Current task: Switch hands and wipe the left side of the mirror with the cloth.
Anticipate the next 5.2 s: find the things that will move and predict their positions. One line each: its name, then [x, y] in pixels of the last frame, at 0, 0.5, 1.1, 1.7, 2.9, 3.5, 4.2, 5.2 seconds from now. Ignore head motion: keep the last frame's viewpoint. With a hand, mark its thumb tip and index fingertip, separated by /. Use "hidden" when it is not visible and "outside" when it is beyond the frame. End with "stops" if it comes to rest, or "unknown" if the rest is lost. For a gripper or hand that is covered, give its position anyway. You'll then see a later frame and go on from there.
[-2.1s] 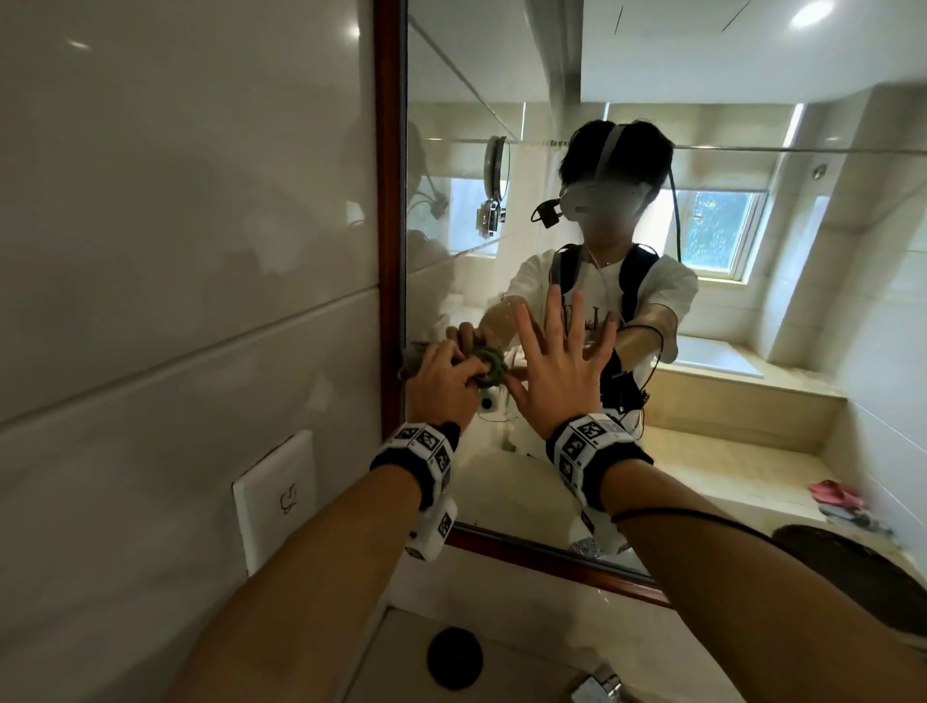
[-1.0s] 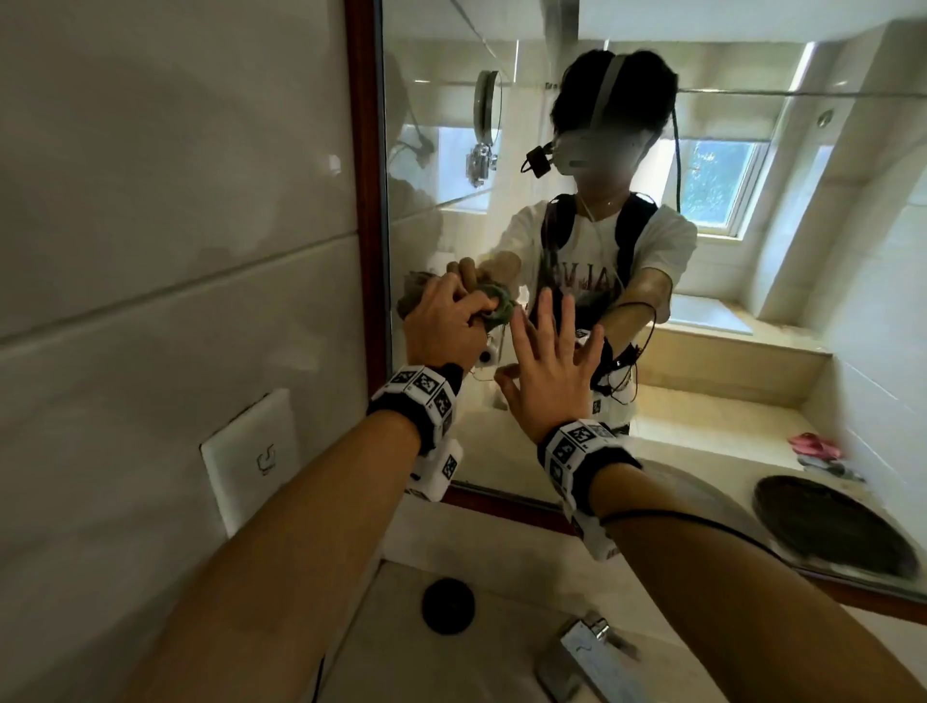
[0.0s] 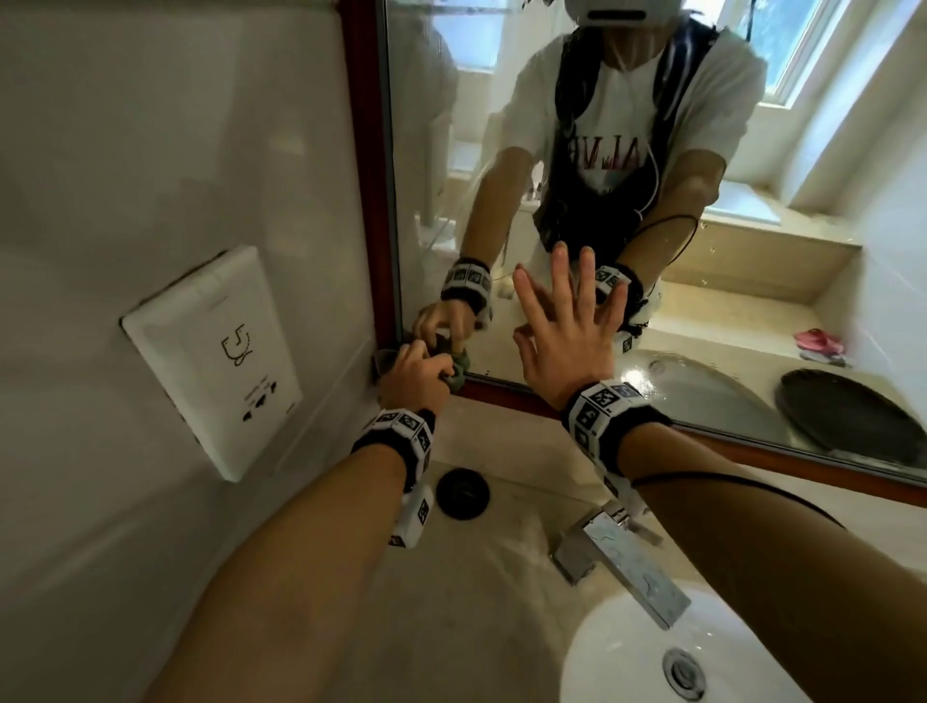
gray-green cloth: [432, 364] [457, 247] [459, 374] [554, 398] [686, 373] [769, 362] [728, 434] [831, 462]
left hand: [432, 380]/[446, 385] [458, 263]/[472, 256] [477, 388]/[491, 390] [576, 408]/[587, 411] [700, 393]/[715, 390] [778, 382]/[800, 368] [765, 456]/[772, 460] [869, 482]/[878, 480]
right hand: [522, 333]/[525, 267] [522, 335]/[525, 270] [530, 337]/[525, 279] [662, 405]/[642, 344] [734, 486]/[747, 408] [783, 497]/[806, 421] [850, 515]/[888, 459] outside

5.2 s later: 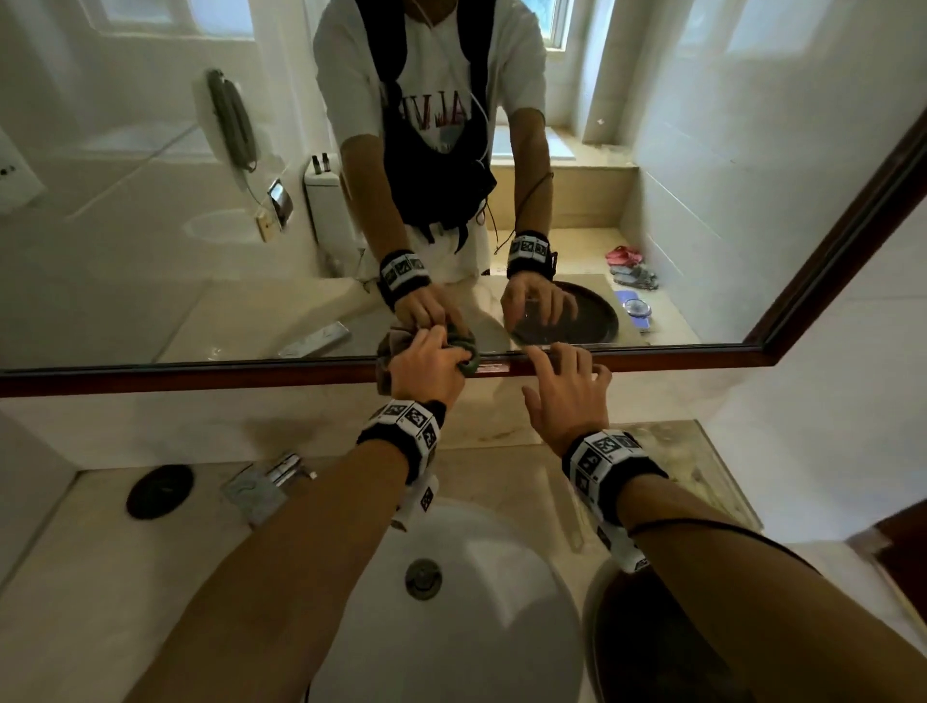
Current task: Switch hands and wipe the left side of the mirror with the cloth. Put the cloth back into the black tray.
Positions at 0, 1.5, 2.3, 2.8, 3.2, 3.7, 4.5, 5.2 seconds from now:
gray-green cloth: [427, 357] [559, 274] [561, 346] [729, 166] [626, 335] [757, 233] [629, 336] [479, 397]
left hand: [458, 364]/[466, 361] [573, 294]/[574, 287] [580, 372]/[591, 368] [714, 216]/[743, 199] [633, 378]/[643, 370] [741, 300]/[761, 287] [627, 370]/[643, 363] [467, 389]/[487, 376]
right hand: [525, 394]/[533, 350] [598, 406]/[604, 380] [638, 402]/[644, 379] [669, 389]/[672, 366] [702, 428]/[703, 412] [703, 415]/[705, 396] [670, 448]/[675, 436] [577, 420]/[609, 386]

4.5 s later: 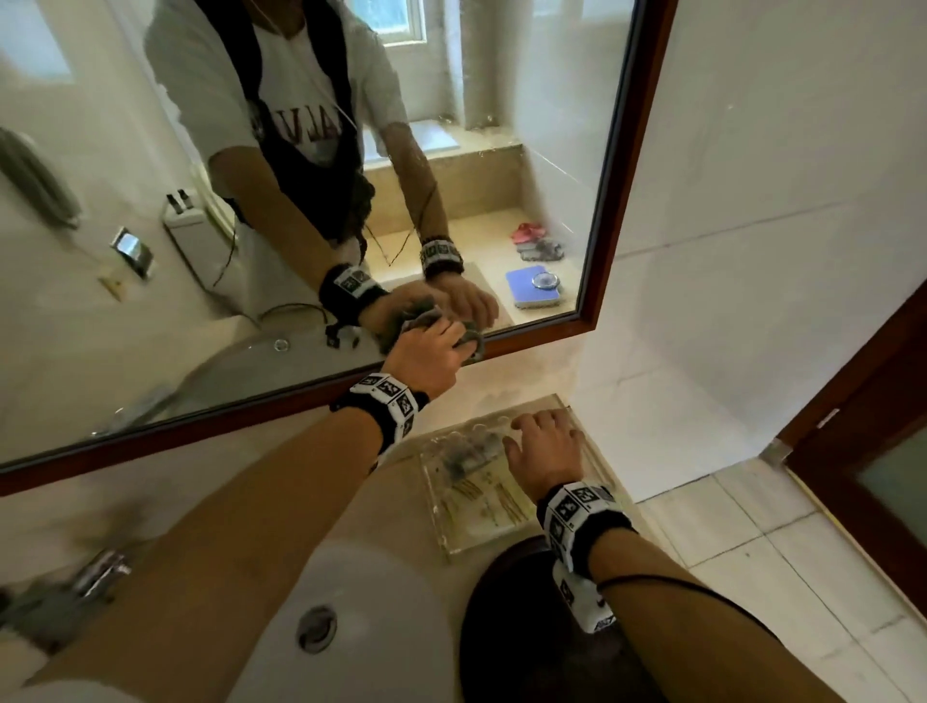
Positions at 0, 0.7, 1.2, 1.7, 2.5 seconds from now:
gray-green cloth: [442, 333] [279, 439] [237, 517] [320, 518] [533, 612]
left hand: [448, 368]/[462, 357] [261, 434]/[286, 413] [219, 523]/[209, 466] [286, 546]/[280, 481] [438, 584]/[431, 541]
right hand: [506, 436]/[515, 421] [381, 439]/[417, 392] [243, 483]/[252, 459] [305, 523]/[309, 485] [509, 617]/[517, 595]

